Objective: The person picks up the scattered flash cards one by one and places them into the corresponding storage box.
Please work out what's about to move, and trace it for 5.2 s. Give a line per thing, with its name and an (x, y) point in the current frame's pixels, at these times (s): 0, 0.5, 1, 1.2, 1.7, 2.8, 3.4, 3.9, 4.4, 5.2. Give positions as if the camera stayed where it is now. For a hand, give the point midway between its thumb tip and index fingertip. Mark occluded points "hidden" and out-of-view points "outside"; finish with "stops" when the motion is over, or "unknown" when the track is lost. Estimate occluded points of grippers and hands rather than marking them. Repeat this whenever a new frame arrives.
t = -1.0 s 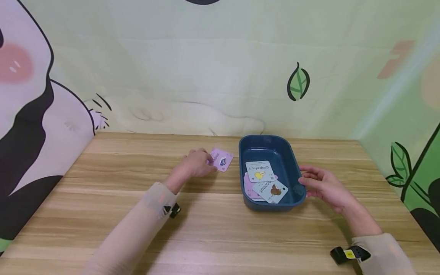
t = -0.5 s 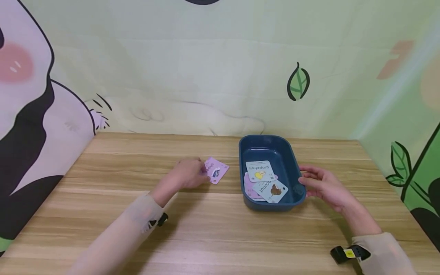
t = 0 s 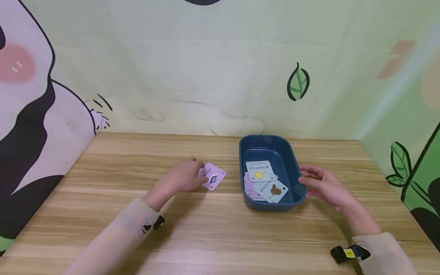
purple shoes flash card: (212, 176) (212, 176) (210, 178) (209, 178) (210, 178) (217, 148) (238, 148) (256, 154) (256, 161) (261, 168)
left hand: (205, 170) (209, 165) (208, 168) (207, 167) (205, 164) (203, 142) (221, 145) (238, 149) (244, 153) (242, 151)

